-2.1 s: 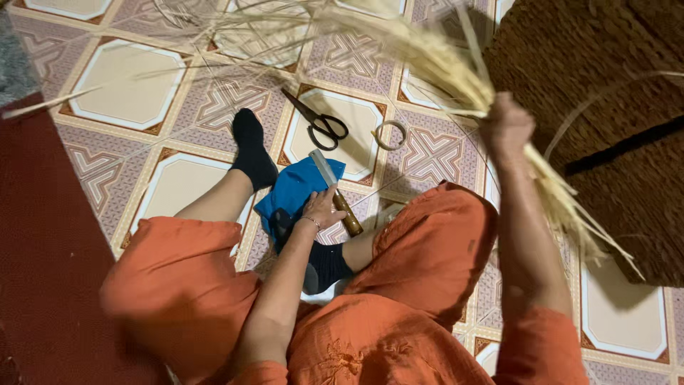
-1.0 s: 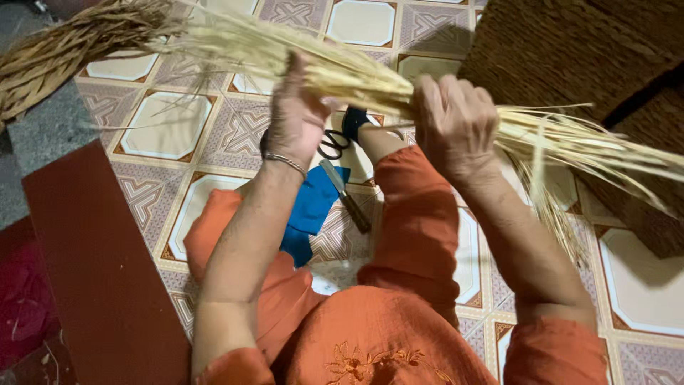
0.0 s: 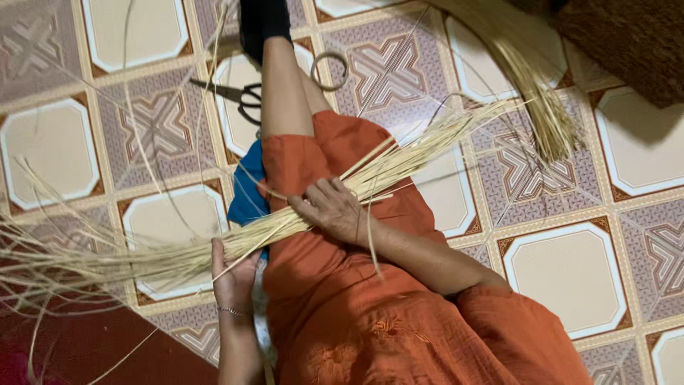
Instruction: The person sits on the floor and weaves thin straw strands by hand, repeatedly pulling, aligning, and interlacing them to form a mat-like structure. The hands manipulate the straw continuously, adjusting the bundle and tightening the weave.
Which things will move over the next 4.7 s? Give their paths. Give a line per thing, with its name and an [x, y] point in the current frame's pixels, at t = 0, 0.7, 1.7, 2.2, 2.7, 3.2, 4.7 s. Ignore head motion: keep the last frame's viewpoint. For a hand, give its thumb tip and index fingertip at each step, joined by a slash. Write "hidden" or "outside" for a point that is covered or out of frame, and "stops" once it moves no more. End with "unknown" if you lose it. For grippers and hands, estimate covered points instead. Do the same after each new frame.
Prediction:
large bundle of pale straw strands: [251, 237] [265, 220] [265, 220] [265, 220] [265, 220] [274, 226] [262, 227]
left hand: [216, 245]/[233, 233] [279, 298]/[286, 290] [302, 246]/[312, 238] [345, 291]/[340, 254] [373, 203]/[350, 162] [318, 154]/[317, 154] [313, 184]/[321, 168]
right hand: [307, 212]/[295, 199] [376, 218]/[377, 199] [345, 212]/[340, 205] [348, 207]/[343, 200] [339, 219]/[344, 213] [340, 231]/[335, 215] [368, 167]/[355, 168]

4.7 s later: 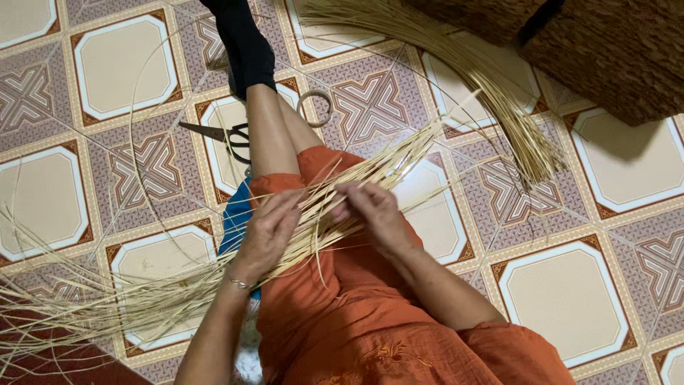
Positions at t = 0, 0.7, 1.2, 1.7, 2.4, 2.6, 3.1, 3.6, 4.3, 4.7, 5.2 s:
small bunch of straw strands: hidden hidden hidden hidden [290, 176] [295, 180] [297, 180] [277, 126] [300, 123] [303, 139] [287, 159]
left hand: [297, 213]/[304, 195] [324, 221]/[323, 217] [299, 276]/[298, 262] [266, 277]/[263, 258] [236, 207]/[237, 207] [239, 206]/[244, 211] [281, 203]/[260, 164] [257, 142]/[260, 139] [272, 138]/[274, 138] [283, 153]/[282, 147] [308, 185]/[301, 175]
right hand: [351, 189]/[338, 190] [353, 226]/[344, 215] [446, 237]/[432, 244] [406, 235]/[395, 240] [380, 251]/[368, 252] [379, 251]/[367, 252] [376, 251]/[364, 251] [377, 254]/[365, 252] [375, 249]/[362, 248] [365, 200]/[347, 195] [358, 215]/[349, 208]

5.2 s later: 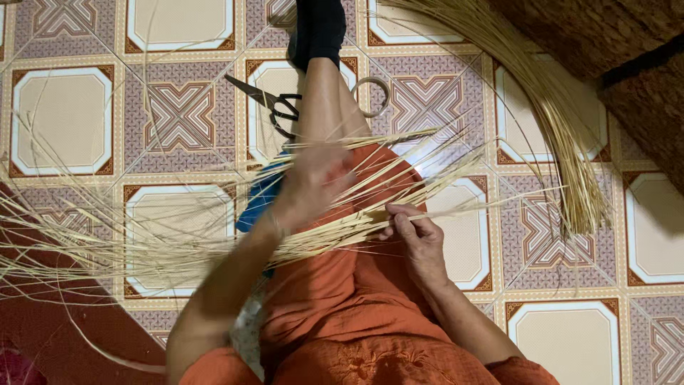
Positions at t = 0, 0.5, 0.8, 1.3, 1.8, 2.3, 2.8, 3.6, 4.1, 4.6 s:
large bundle of pale straw strands: [278, 246] [255, 239] [254, 236] [262, 235] [273, 235] stops
small bunch of straw strands: [347, 142] [347, 142] [332, 143] [431, 81] [574, 11] [601, 12] outside [590, 47] [572, 96] hidden
thin bunch of long straw strands: hidden hidden hidden hidden hidden hidden hidden [362, 130] [342, 132] [285, 120]
left hand: [355, 176]/[350, 163] [335, 199]/[335, 197] [332, 207]/[338, 199] [337, 208]/[343, 198] [338, 204]/[342, 197] [338, 199]/[343, 192] [413, 142]/[422, 135] [348, 146]/[354, 140] [318, 155]/[321, 149] [276, 146]/[268, 142]
right hand: [398, 218]/[388, 208] [437, 120]/[432, 109] [384, 140]/[381, 124] [507, 83]/[511, 85] [613, 98]/[608, 94] [623, 91]/[625, 82] [563, 99]/[556, 91] [605, 125]/[619, 111] [489, 142]/[486, 137] [422, 113]/[432, 106]

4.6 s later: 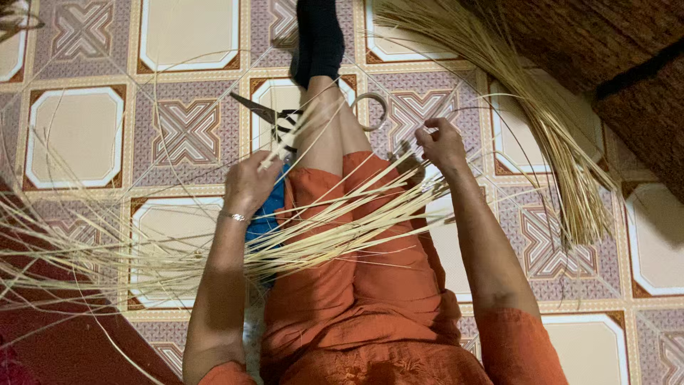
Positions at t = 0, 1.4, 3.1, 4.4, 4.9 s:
thin bunch of long straw strands: [289, 139] [350, 127] [476, 102] hidden hidden
left hand: [280, 163]/[272, 160] [342, 133]/[344, 143] [303, 184]/[300, 180] [234, 75]/[247, 53] unknown
right hand: [418, 132]/[428, 126] [388, 140]/[387, 142] unknown

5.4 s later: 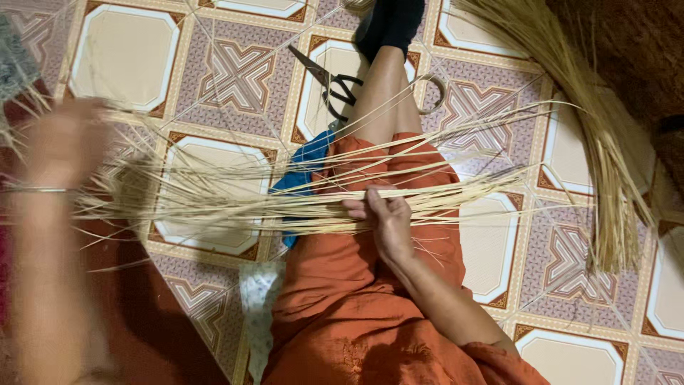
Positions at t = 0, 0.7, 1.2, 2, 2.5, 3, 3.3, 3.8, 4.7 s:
large bundle of pale straw strands: [273, 209] [299, 226] [293, 219] [306, 220] [309, 219] [314, 217] [314, 217] [314, 217] [304, 216]
left hand: [93, 138]/[84, 107] [337, 163]/[336, 164] [342, 208]/[342, 209] [351, 218]/[353, 219] [352, 227]/[355, 224] [358, 233]/[361, 230] [359, 234]/[363, 231] [361, 236]/[367, 233] [352, 219]/[352, 221]
right hand: [372, 189]/[366, 189] [368, 205]/[365, 197] [369, 205]/[364, 202] [393, 210]/[394, 196] [510, 197]/[466, 169] [475, 209]/[454, 184] [538, 212]/[481, 166] [507, 219]/[464, 173] [366, 304]/[365, 291]

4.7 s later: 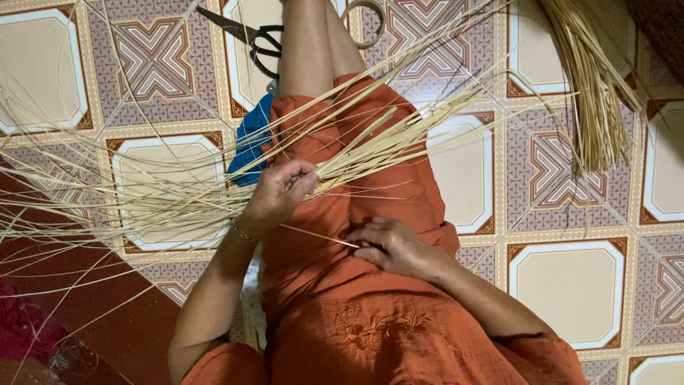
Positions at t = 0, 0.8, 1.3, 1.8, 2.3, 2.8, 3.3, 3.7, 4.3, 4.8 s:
large bundle of pale straw strands: [240, 200] [250, 199] [252, 199] [251, 200] [248, 200] [240, 199] [259, 196] [242, 210] stops
left hand: [317, 178]/[319, 178] [317, 177]/[320, 176] [321, 179]/[324, 178] [326, 184]/[327, 181] [343, 197]/[345, 199] [329, 142]/[325, 124] [332, 120]/[336, 116] [331, 171]/[336, 166] [328, 182]/[331, 179] [337, 175]/[343, 169]
right hand: [355, 259]/[352, 246] [440, 155]/[465, 122] [392, 161]/[387, 165] [359, 179]/[356, 181] [359, 186]/[350, 176] [375, 176]/[361, 181] [380, 172]/[366, 168] [386, 159]/[375, 147] [384, 158]/[375, 160] [382, 162]/[372, 163]

